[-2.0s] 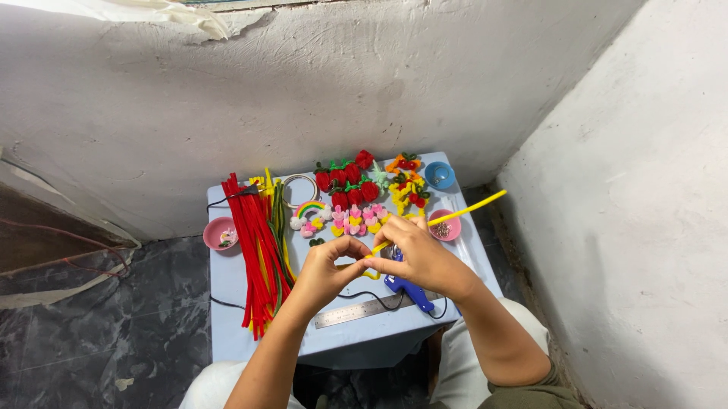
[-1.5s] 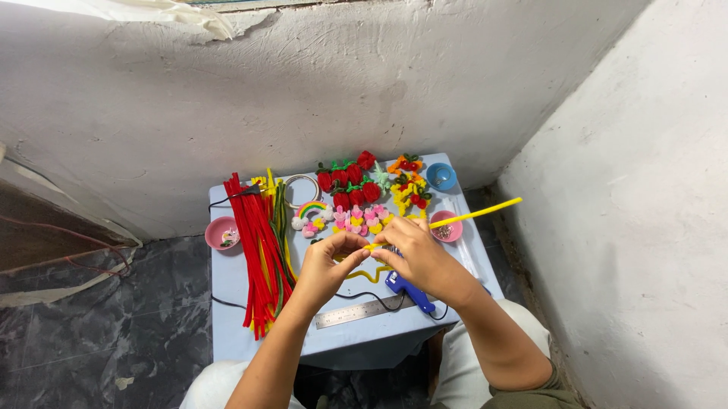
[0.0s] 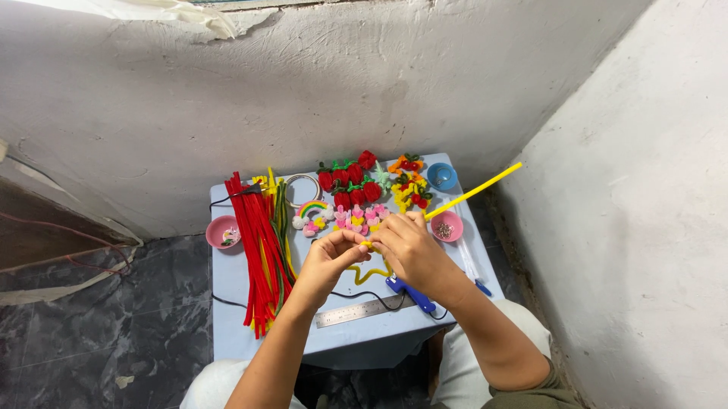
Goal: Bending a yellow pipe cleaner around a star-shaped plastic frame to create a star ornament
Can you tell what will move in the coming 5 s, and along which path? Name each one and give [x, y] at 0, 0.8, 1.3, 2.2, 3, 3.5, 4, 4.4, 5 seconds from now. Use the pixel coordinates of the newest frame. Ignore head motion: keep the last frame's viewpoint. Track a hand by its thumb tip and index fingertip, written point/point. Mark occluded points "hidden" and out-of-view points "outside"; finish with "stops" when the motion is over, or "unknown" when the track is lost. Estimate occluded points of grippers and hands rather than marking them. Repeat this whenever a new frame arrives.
long yellow pipe cleaner: [448, 206] [469, 217] [444, 228] [451, 227] [463, 222] [455, 221] [444, 216] [430, 214] [445, 214]
left hand: [370, 247]/[369, 240] [365, 251]/[365, 244] [366, 254]/[368, 242] [363, 250]/[366, 244] [362, 250]/[365, 241] [365, 250]/[367, 241] [363, 256]/[360, 244] [379, 265]/[374, 244] [368, 254]/[374, 240]
right hand: [371, 244]/[375, 246] [374, 239]/[376, 235] [386, 239]/[382, 244] [385, 241]/[373, 241] [381, 243]/[375, 238] [372, 245]/[372, 245] [369, 248]/[366, 248] [373, 245]/[372, 240] [384, 243]/[377, 243]

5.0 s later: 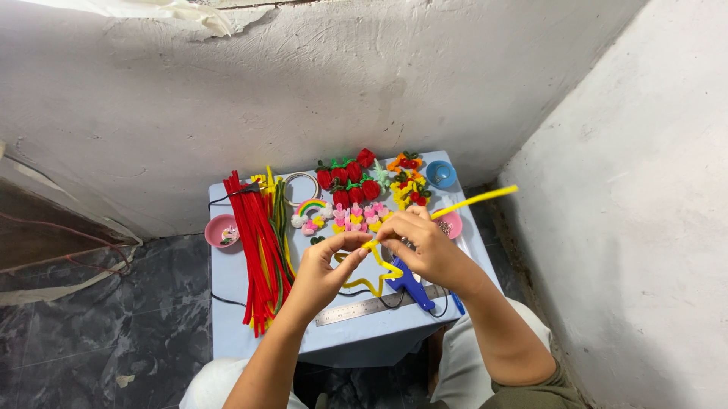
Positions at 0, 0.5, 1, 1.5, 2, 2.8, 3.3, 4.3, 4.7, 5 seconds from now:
long yellow pipe cleaner: [444, 211] [443, 208] [442, 204] [435, 211] [445, 237] [440, 234] [440, 235] [442, 231] [437, 230] [436, 234]
left hand: [367, 252]/[373, 238] [368, 256]/[370, 243] [367, 260]/[372, 245] [358, 248]/[358, 246] [357, 243]/[360, 228] [359, 240]/[358, 233] [360, 241]/[358, 234] [359, 238]/[361, 233] [360, 243]/[363, 243] [366, 251]/[366, 254]

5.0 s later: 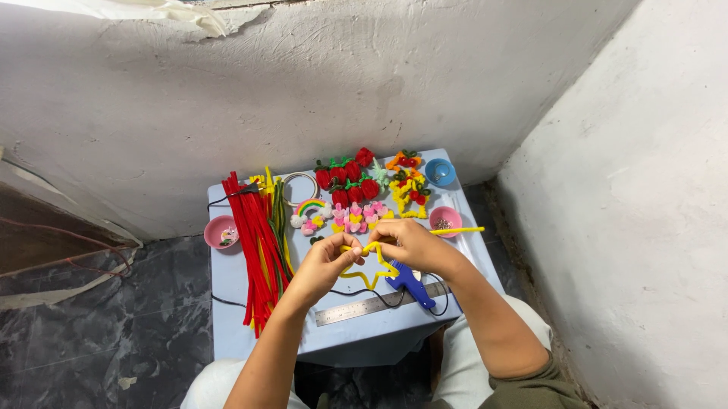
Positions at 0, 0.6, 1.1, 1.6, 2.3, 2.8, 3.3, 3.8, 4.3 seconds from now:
yellow star-shaped frame: [367, 266] [370, 269] [367, 260] [363, 257] [339, 239] [358, 249] [351, 254] stops
long yellow pipe cleaner: [433, 232] [435, 222] [437, 219] [439, 215] [391, 232] [391, 201] [373, 216] [367, 210] [348, 244]
left hand: [364, 250]/[364, 253] [367, 254]/[366, 255] [362, 250]/[363, 248] [363, 250]/[362, 245] [328, 230]/[330, 224] [350, 240]/[351, 233] [344, 236]/[348, 223] [341, 235]/[340, 225] [338, 236]/[336, 226]
right hand: [381, 247]/[373, 251] [378, 243]/[377, 250] [371, 242]/[378, 246] [371, 239]/[377, 242] [417, 246]/[412, 248] [389, 227]/[389, 222] [371, 260]/[369, 255] [383, 245]/[364, 226] [370, 250]/[361, 247]

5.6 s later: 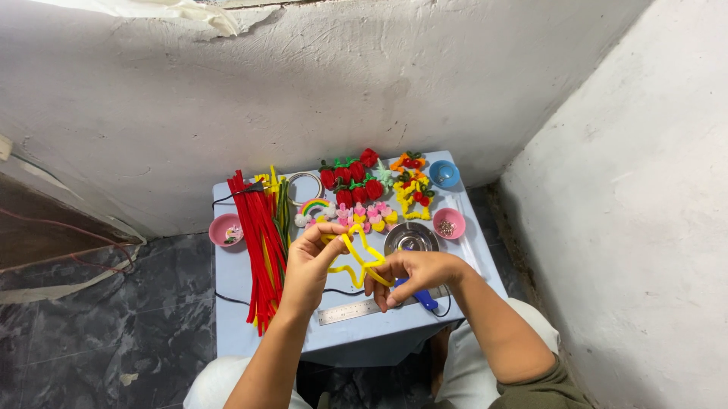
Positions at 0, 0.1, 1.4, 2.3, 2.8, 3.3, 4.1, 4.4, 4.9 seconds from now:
yellow star-shaped frame: [356, 257] [361, 260] [375, 253] [378, 261] [373, 259] [378, 262] [379, 265] stops
long yellow pipe cleaner: [380, 278] [381, 274] [382, 205] [376, 199] [384, 192] [380, 176] [364, 167] [409, 183] [426, 206]
left hand: [346, 238]/[346, 229] [352, 242]/[352, 232] [371, 254]/[368, 229] [375, 250]/[370, 237] [372, 250]/[365, 233] [375, 250]/[368, 243] [378, 256]/[377, 246] [383, 260]/[382, 253] [377, 260]/[376, 255]
right hand: [389, 308]/[369, 299] [383, 289]/[369, 285] [385, 251]/[381, 258] [383, 250]/[383, 254] [370, 256]/[372, 257] [373, 250]/[376, 251] [384, 239]/[373, 236] [388, 227]/[395, 206] [435, 207]/[428, 195]

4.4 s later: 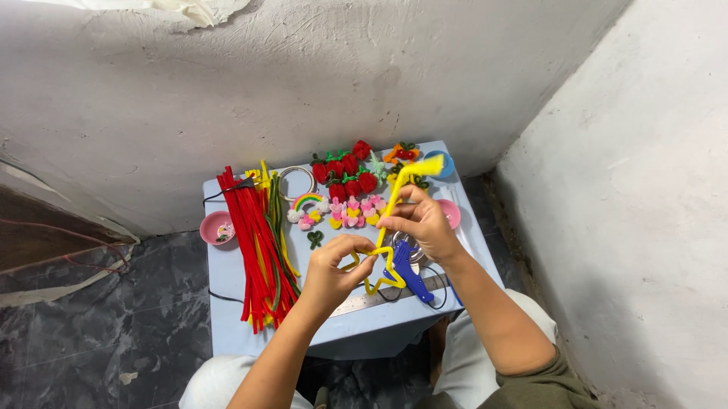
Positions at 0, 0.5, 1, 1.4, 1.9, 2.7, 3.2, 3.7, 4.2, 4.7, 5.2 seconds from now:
yellow star-shaped frame: [374, 268] [372, 266] [365, 262] [361, 262] [352, 243] [364, 253] [355, 251] [355, 251] [351, 246] [319, 234] [330, 244]
long yellow pipe cleaner: [402, 177] [419, 200] [398, 208] [383, 210] [355, 163] [393, 190] [387, 209] [384, 209] [350, 221] [362, 265] [360, 270]
left hand: [376, 256]/[376, 249] [371, 256]/[370, 251] [363, 250]/[364, 248] [358, 251]/[355, 246] [342, 239]/[348, 236] [359, 244]/[359, 241] [354, 242]/[350, 232] [351, 242]/[347, 232] [346, 240]/[344, 229] [315, 225]/[310, 214] [327, 231]/[320, 226]
right hand: [382, 222]/[388, 201] [428, 202]/[421, 189] [396, 217]/[395, 212] [382, 233]/[376, 233] [399, 207]/[388, 209] [387, 229]/[386, 221] [368, 248]/[359, 246] [371, 253]/[364, 234] [359, 266]/[362, 260] [378, 284]/[378, 279] [368, 283]/[359, 277]

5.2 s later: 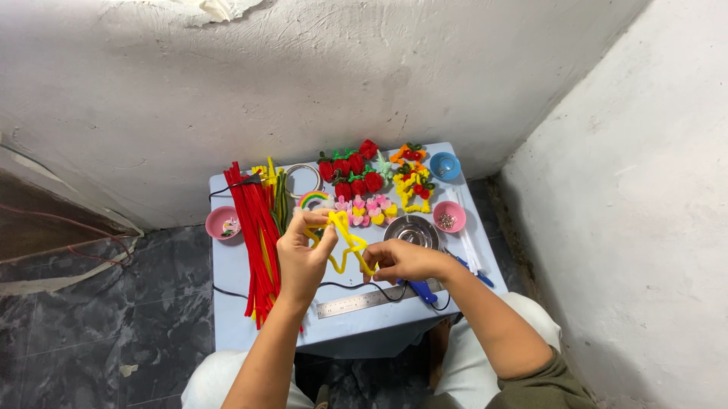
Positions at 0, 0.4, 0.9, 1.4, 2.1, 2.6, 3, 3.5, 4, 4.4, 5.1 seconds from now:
yellow star-shaped frame: [338, 241] [353, 244] [360, 247] [362, 254] [361, 255] [364, 260] [374, 260] [369, 260] [366, 258] [372, 261] [371, 266]
long yellow pipe cleaner: [366, 268] [359, 221] [346, 199] [340, 203] [356, 184] [320, 191] [321, 199] [329, 191] [325, 192] [326, 201] [335, 186]
left hand: [335, 228]/[329, 223] [348, 233]/[346, 229] [355, 238]/[351, 231] [360, 244]/[356, 238] [355, 242]/[352, 229] [357, 248]/[360, 234] [363, 249]/[366, 237] [367, 242]/[361, 237] [359, 240]/[352, 232] [369, 241]/[362, 238] [370, 245]/[368, 239]
right hand: [374, 281]/[365, 275] [364, 259]/[358, 257] [364, 247]/[358, 246] [364, 250]/[364, 248] [362, 247]/[366, 246] [363, 247]/[364, 243] [369, 244]/[370, 243] stops

